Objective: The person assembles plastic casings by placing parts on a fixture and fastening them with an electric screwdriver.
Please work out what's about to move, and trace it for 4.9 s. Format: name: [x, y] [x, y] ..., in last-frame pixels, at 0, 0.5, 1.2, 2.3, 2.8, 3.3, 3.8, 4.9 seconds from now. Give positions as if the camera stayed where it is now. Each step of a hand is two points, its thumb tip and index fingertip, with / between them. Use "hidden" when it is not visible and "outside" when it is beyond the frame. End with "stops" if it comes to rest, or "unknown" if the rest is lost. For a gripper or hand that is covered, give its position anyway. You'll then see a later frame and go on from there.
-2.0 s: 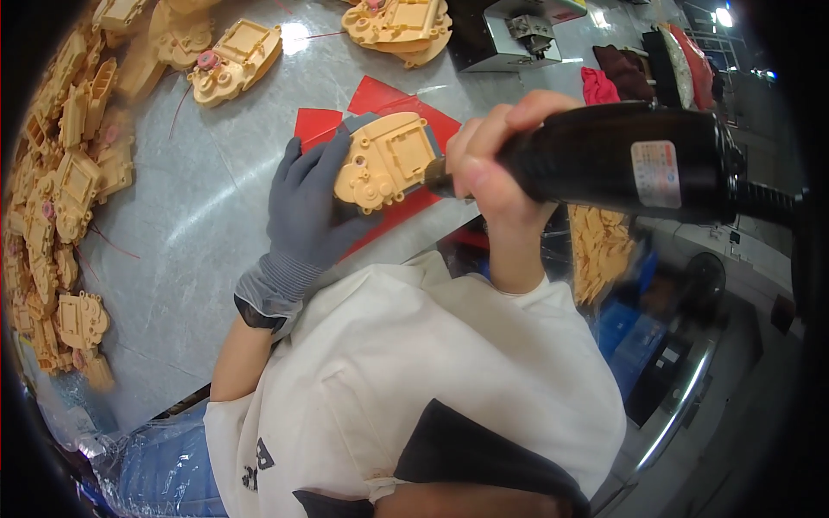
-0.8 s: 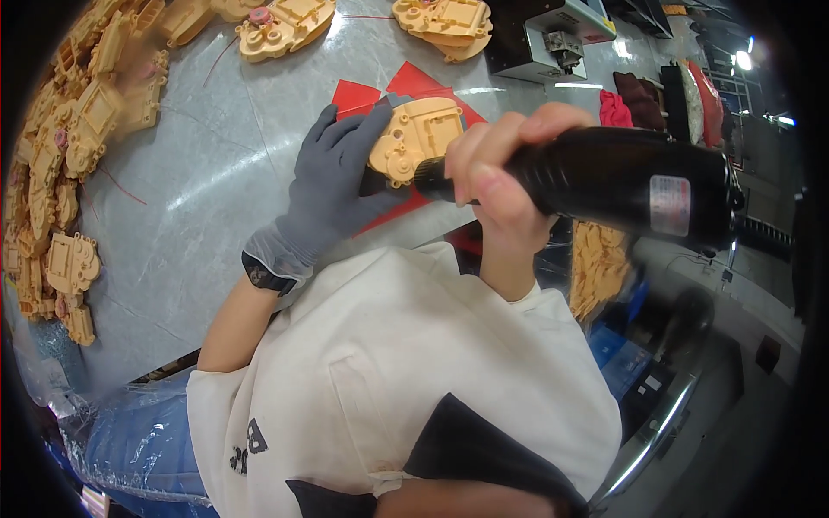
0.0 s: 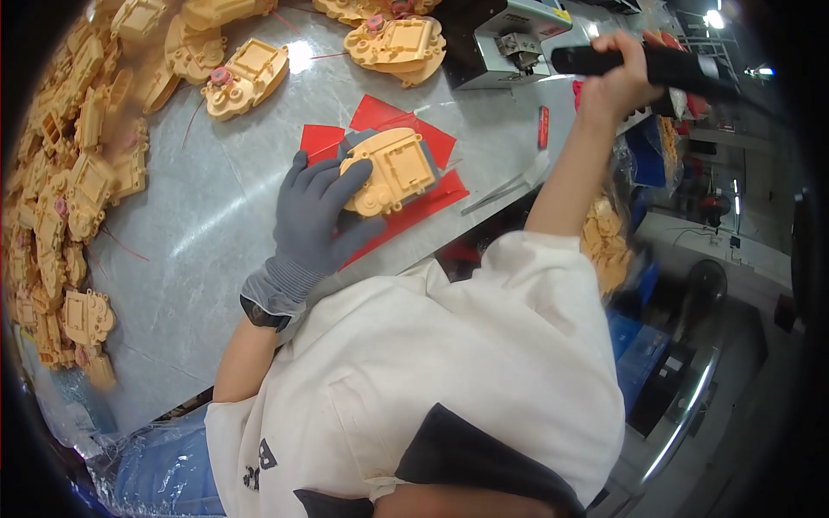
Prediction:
black electric screwdriver: [644, 67] [646, 87] [601, 136] [472, 58] [591, 121] [646, 203] [635, 191] [619, 198]
yellow plastic casing: [387, 171] [383, 169] [381, 168] [381, 175] [390, 167] [260, 287] hidden hidden
yellow plastic casing: [392, 40] [392, 40] [392, 40] [392, 40] [392, 40] [392, 40] [392, 40] [383, 172]
left hand: [378, 224]/[367, 164] [373, 217]/[344, 144] [375, 215]/[345, 143] [380, 217]/[352, 150] [386, 175]/[336, 131] [249, 322]/[177, 294] [334, 84]/[320, 3] [361, 166]/[345, 168]
right hand: [612, 36]/[639, 32] [612, 55]/[642, 45] [508, 125]/[545, 34] [356, 102]/[383, 50] [599, 107]/[616, 54] [674, 200]/[690, 177] [648, 182]/[663, 159] [625, 181]/[638, 161]

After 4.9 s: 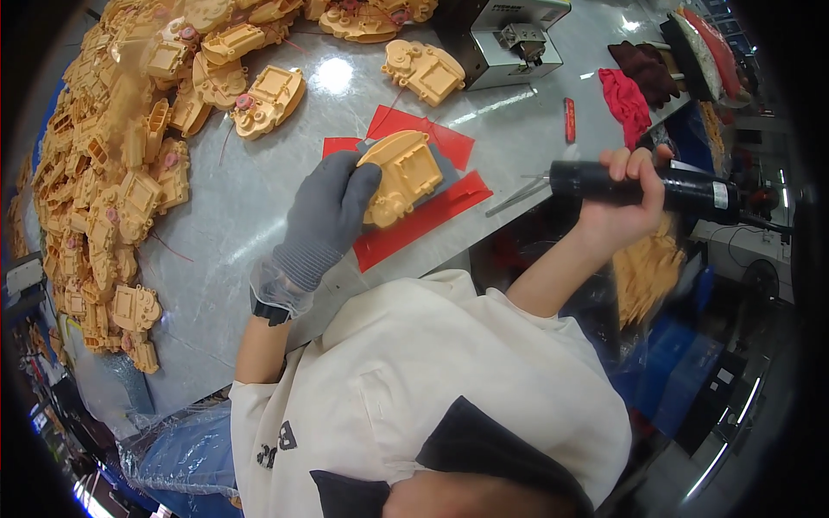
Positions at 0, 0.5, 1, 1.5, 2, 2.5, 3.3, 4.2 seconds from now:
black electric screwdriver: [645, 188] [682, 93] [587, 19] [601, 10] [581, 161] [548, 165] [622, 21] [476, 209]
left hand: [375, 171]/[365, 174] [371, 172]/[374, 140] [413, 213]/[383, 144] [397, 216]/[376, 166] [395, 220]/[373, 160] stops
right hand: [649, 168]/[662, 144] [657, 49]/[686, 48] [558, 13]/outside outside [509, 174]/[534, 64] [437, 167]/[480, 117] [581, 3]/outside [379, 218]/[405, 166]

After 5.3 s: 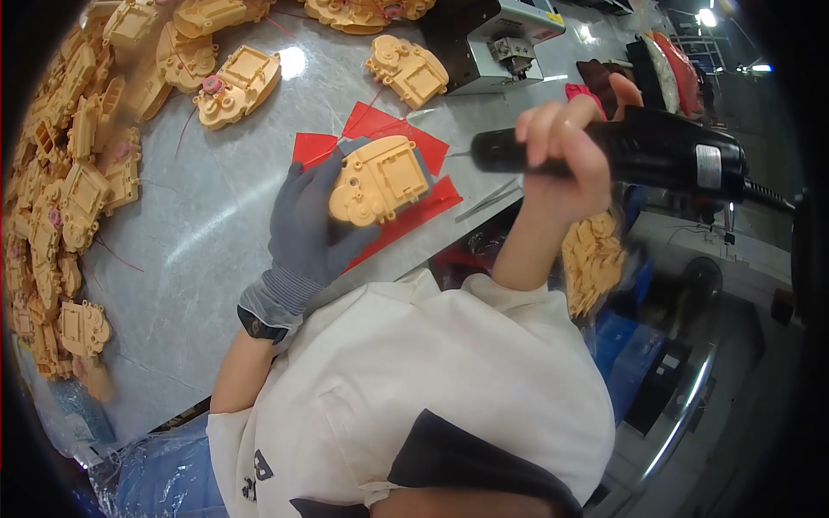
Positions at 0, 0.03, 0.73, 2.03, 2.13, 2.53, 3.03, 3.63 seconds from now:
black electric screwdriver: [622, 152] [613, 159] [497, 78] [206, 214] [234, 237] [241, 227] [270, 250] [265, 199]
left hand: [375, 228]/[343, 156] [374, 229]/[342, 157] [371, 226]/[343, 165] [298, 15]/outside [293, 11]/outside [278, 0]/outside [268, 9]/outside [272, 17]/[271, 13]
right hand: [572, 130]/[608, 68] [561, 140]/[605, 64] [360, 129]/[394, 58] [203, 317]/[143, 178] [203, 332]/[180, 274] [206, 315]/[194, 265] [225, 330]/[176, 273] [225, 290]/[230, 259]

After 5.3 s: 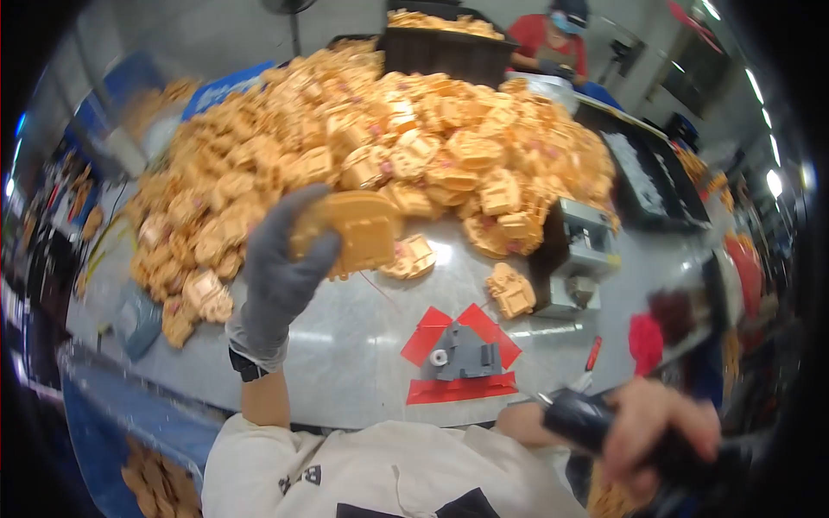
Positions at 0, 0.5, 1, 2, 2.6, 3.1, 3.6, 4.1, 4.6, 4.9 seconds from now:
black electric screwdriver: [635, 443] [589, 405] [672, 391] [686, 352] stops
yellow plastic casing: [347, 233] [142, 470] hidden hidden hidden hidden hidden hidden hidden hidden
yellow plastic casing: [274, 245] [274, 245] [274, 245] [376, 291] [485, 353] [481, 355] [479, 354] [477, 352] [498, 342] [490, 362]
left hand: [331, 239]/[323, 199] [134, 488]/[105, 477] [298, 268]/[264, 235] [369, 322]/[365, 253] [474, 384]/[475, 327] [474, 387]/[475, 333] [471, 386]/[473, 330] [470, 385]/[467, 327] [497, 383]/[505, 315] [502, 378]/[498, 334]

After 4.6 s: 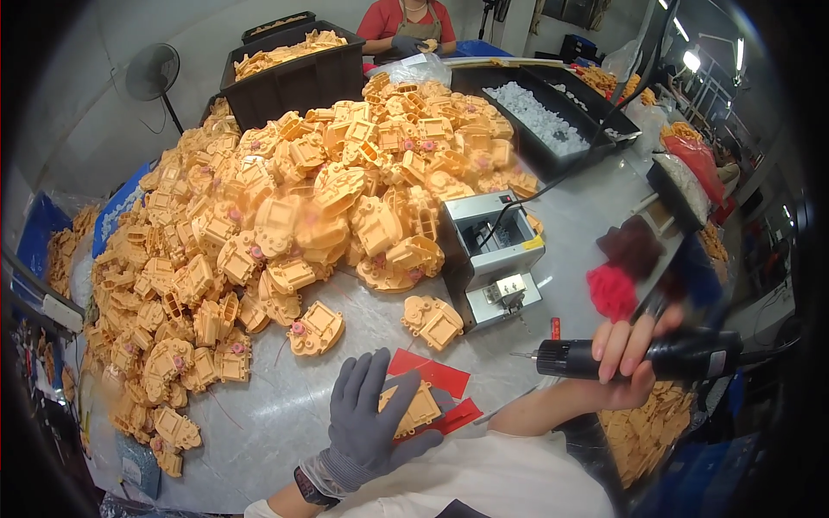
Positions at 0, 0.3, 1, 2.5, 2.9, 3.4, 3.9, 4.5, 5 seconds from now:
black electric screwdriver: [640, 357] [637, 351] [627, 337] [618, 333] [626, 319] [575, 247] [592, 296] [567, 251] [497, 443]
yellow plastic casing: [412, 407] [429, 408] [411, 401] [417, 403] [413, 408] [410, 404] [409, 408] [410, 405] [410, 400]
left hand: [437, 435]/[412, 372] [453, 413]/[430, 371] [423, 425]/[383, 383] [412, 427]/[417, 377] [415, 441]/[405, 384] [413, 436]/[390, 384] [410, 438]/[389, 395] [409, 436]/[387, 384] [405, 429]/[388, 388]
right hand: [644, 369]/[675, 310] [640, 365]/[671, 303] [656, 326]/[672, 287] [654, 320]/[670, 283] [638, 300]/[657, 262] [545, 240]/[564, 222] [538, 291]/[562, 274] [533, 246]/[552, 232] [461, 440]/[473, 389]

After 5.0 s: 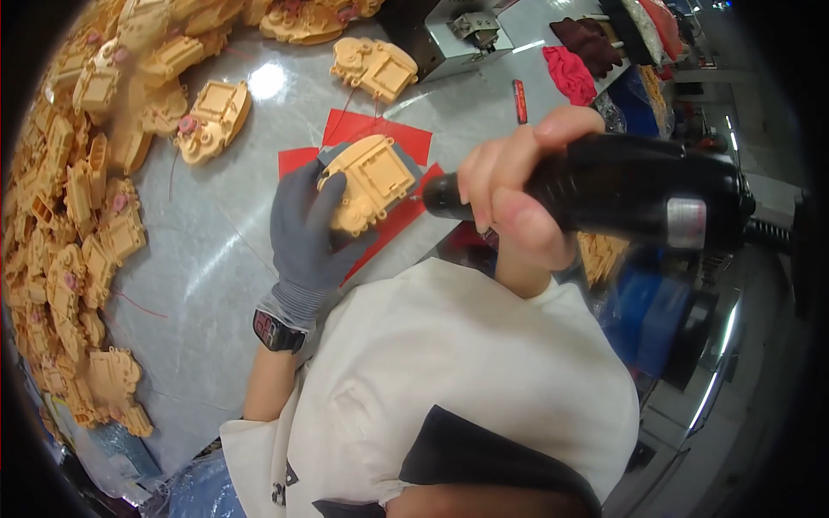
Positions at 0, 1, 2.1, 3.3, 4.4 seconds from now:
black electric screwdriver: [602, 192] [563, 130] [477, 232] [483, 197] [498, 192]
left hand: [367, 229]/[337, 168] [363, 242]/[341, 187] [368, 237]/[336, 180] [376, 234]/[358, 195] [377, 232]/[359, 191]
right hand: [520, 201]/[552, 97] [524, 135]/[544, 72] [380, 257]/[405, 202] [451, 215]/[474, 129] [466, 206]/[487, 124]

